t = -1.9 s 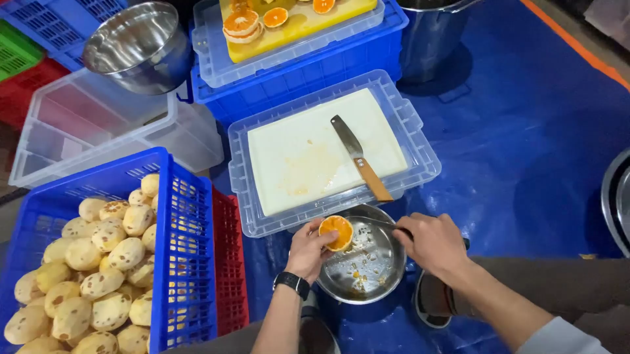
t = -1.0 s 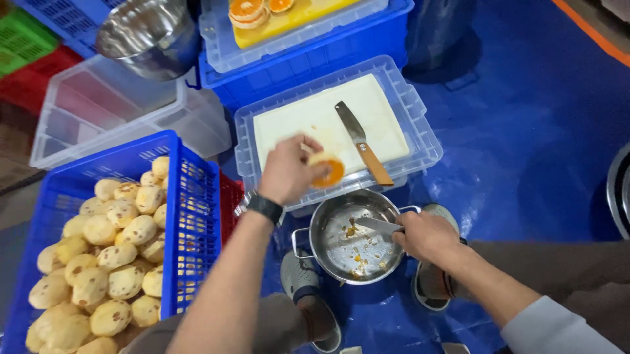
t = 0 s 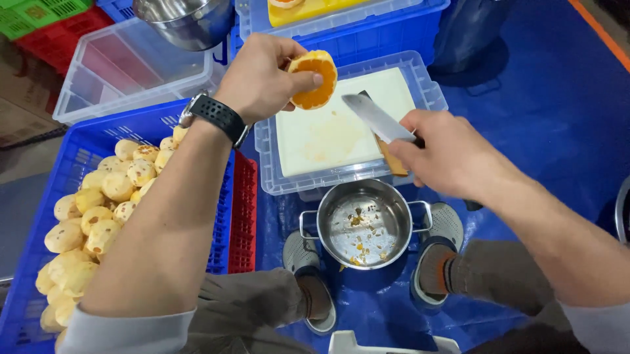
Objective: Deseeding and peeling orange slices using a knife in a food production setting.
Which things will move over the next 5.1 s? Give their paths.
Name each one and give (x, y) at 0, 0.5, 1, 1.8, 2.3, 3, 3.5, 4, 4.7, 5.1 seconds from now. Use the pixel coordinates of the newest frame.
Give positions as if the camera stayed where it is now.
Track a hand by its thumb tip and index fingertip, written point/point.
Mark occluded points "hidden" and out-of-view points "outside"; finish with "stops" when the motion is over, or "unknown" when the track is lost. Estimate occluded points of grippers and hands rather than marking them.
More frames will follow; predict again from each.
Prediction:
thick orange slice: (313, 80) (325, 110) (339, 155) (345, 169) (344, 170) (347, 180) (348, 182) (339, 174) (334, 144) (335, 143)
black-handled knife: (406, 141) (383, 150) (396, 192) (406, 210) (405, 211) (395, 206) (395, 204) (402, 224) (375, 183) (368, 181)
left hand: (322, 73)/(314, 75) (332, 106)/(324, 107) (349, 167)/(345, 152) (355, 184)/(353, 169) (356, 186)/(349, 173) (350, 196)/(351, 183) (350, 197)/(352, 184) (342, 188)/(344, 171) (323, 151)/(334, 132) (327, 148)/(341, 135)
right hand: (394, 145)/(400, 152) (392, 161)/(397, 152) (394, 195)/(393, 200) (396, 212)/(401, 223) (397, 217)/(399, 223) (404, 211)/(407, 212) (405, 204)/(413, 208) (416, 235)/(412, 223) (391, 194)/(390, 192) (390, 189)/(383, 188)

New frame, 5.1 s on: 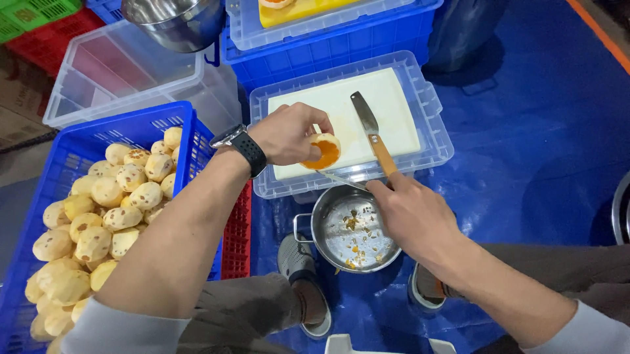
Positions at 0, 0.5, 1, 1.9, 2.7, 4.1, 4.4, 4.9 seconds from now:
thick orange slice: (322, 151) (322, 154) (303, 140) (324, 13) outside stops
black-handled knife: (359, 187) (361, 189) (394, 222) (390, 142) (391, 109) (390, 122) stops
wooden-handled knife: (373, 135) (373, 135) (373, 135) (373, 135) (373, 135) (367, 151) (345, 155) (347, 157)
peeled orange: hidden hidden hidden hidden hidden (101, 143) (312, 143) (322, 149)
left hand: (316, 154)/(331, 140) (317, 157)/(328, 135) (302, 138)/(306, 123) (321, 6)/(313, 1) (268, 96)/(270, 82) (153, 147)/(165, 142) (318, 139)/(308, 140) (319, 141)/(309, 142)
right hand: (382, 195)/(375, 194) (384, 197)/(379, 202) (410, 246)/(386, 241) (396, 156)/(388, 140) (393, 124)/(397, 112) (358, 164)/(366, 173) (353, 166)/(349, 172) (352, 171)/(348, 181)

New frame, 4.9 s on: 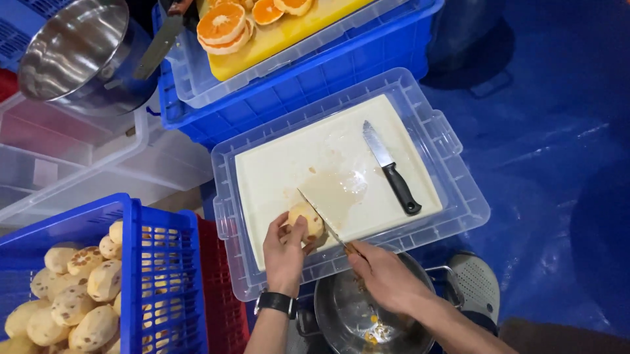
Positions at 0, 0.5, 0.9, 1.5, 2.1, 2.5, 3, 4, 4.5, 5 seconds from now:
wooden-handled knife: (340, 241) (335, 251) (317, 231) (331, 246) (358, 268) (347, 228) (325, 246) (316, 241) (348, 222) (327, 242)
peeled orange: (305, 222) (299, 222) (302, 219) (300, 220) (293, 226) (291, 222) (295, 220) (318, 195) (316, 191) (297, 219)
left hand: (299, 218)/(288, 211) (295, 217)/(292, 206) (298, 217)/(293, 207) (296, 215)/(291, 207) (293, 215)/(288, 208) (290, 211)/(286, 203) (293, 212)/(285, 202) (292, 211)/(285, 202) (318, 208)/(305, 194) (297, 219)/(290, 212)
right hand: (350, 254)/(346, 265) (349, 260)/(358, 284) (331, 237)/(338, 264) (342, 251)/(346, 281) (372, 276)/(382, 302) (360, 234)/(365, 254) (339, 253)/(347, 266) (324, 240)/(340, 247) (360, 225)/(369, 243) (338, 247)/(344, 260)

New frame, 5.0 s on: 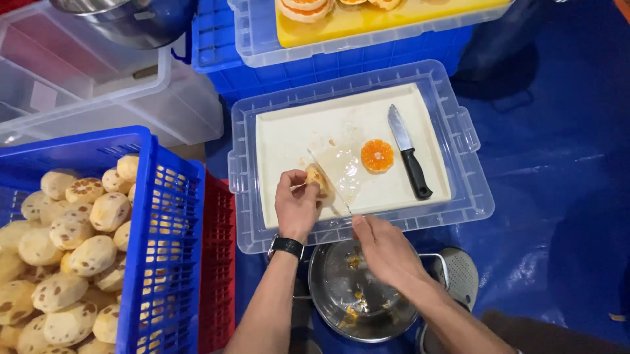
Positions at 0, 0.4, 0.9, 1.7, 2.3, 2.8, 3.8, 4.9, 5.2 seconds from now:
wooden-handled knife: (346, 206) (368, 192) (352, 203) (349, 209) (353, 212) (344, 195) (370, 234) (347, 212) (347, 208)
peeled orange: (316, 183) (338, 170) (332, 190) (325, 184) (327, 182) stops
left hand: (315, 184)/(308, 176) (320, 188)/(310, 174) (326, 189)/(326, 175) (324, 184)/(319, 174) (324, 186)/(319, 174) (327, 188)/(321, 175) (324, 181)/(319, 170) stops
right hand: (356, 212)/(354, 229) (373, 208)/(371, 230) (364, 208)/(356, 235) (361, 225)/(358, 251) (365, 223)/(364, 255) (352, 207)/(348, 240) (383, 248)/(385, 283) (357, 226)/(354, 256) (356, 217)/(356, 252)

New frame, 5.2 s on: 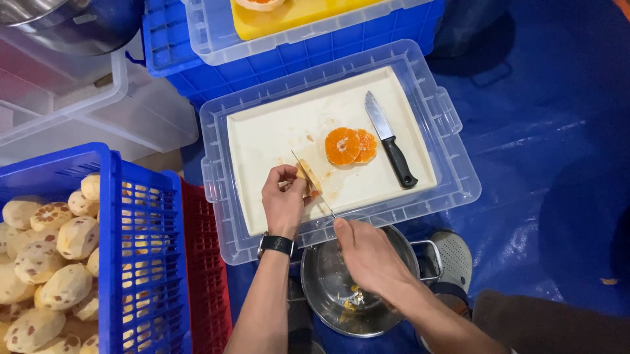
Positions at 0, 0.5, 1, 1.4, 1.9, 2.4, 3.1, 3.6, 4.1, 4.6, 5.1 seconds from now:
black-handled knife: (389, 140) (389, 140) (389, 140) (389, 140) (389, 140) (389, 140) (389, 140) (389, 140) (381, 143) (413, 143) (425, 121)
wooden-handled knife: (329, 208) (313, 188) (318, 195) (332, 205) (321, 188) (333, 215) (386, 163) (408, 131) (407, 138) stops
peeled orange: (306, 178) (305, 179) (308, 179) (314, 177) (310, 175) (309, 178) (297, 183) (291, 188) (290, 190) (289, 167) (280, 154)
left hand: (300, 181)/(298, 173) (300, 185)/(296, 171) (305, 184)/(299, 171) (307, 180)/(305, 171) (304, 183)/(298, 170) (304, 180)/(299, 168) (301, 188)/(286, 171) (294, 189)/(277, 177) (292, 193)/(280, 177) (289, 167)/(279, 158) (283, 150)/(284, 146)
right hand: (339, 217)/(342, 253) (325, 197)/(325, 226) (334, 204)/(331, 234) (340, 214)/(339, 252) (328, 201)/(328, 233) (343, 224)/(346, 251) (382, 185)/(396, 196) (396, 144)/(419, 132) (378, 165)/(401, 164) (422, 167)/(419, 158) (446, 135)/(432, 132)

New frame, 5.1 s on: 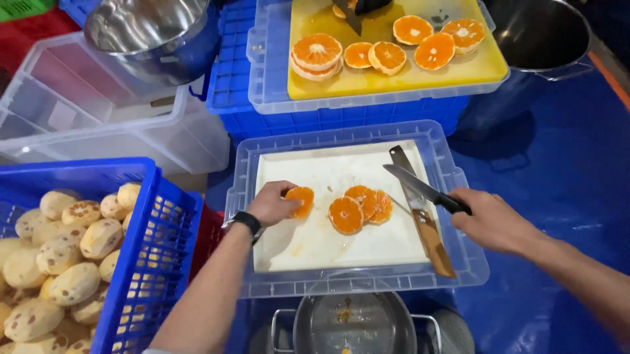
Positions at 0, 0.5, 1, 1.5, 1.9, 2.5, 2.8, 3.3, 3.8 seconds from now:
black-handled knife: (438, 199) (436, 184) (454, 190) (443, 207) (446, 206) (437, 213) (368, 299) (375, 347) (378, 352)
peeled orange: (299, 202) (370, 31) (410, 49) (403, 45) stops
small orange end slice: (381, 206) (381, 206) (381, 206) (381, 206) (386, 208) (362, 207) (327, 293) (330, 326) (340, 331)
left hand: (303, 199)/(304, 195) (367, 32)/(372, 20) (407, 37)/(402, 21) (351, 230)/(354, 194) (376, 221)/(385, 192) (366, 219)/(363, 199) (328, 305)/(319, 280) (331, 334)/(325, 312) (339, 338)/(336, 318)
right hand: (456, 216)/(444, 210) (449, 203)/(444, 207) (467, 209)/(467, 215) (452, 219)/(453, 231) (452, 216)/(451, 221) (439, 224)/(423, 208) (369, 315)/(374, 307) outside outside

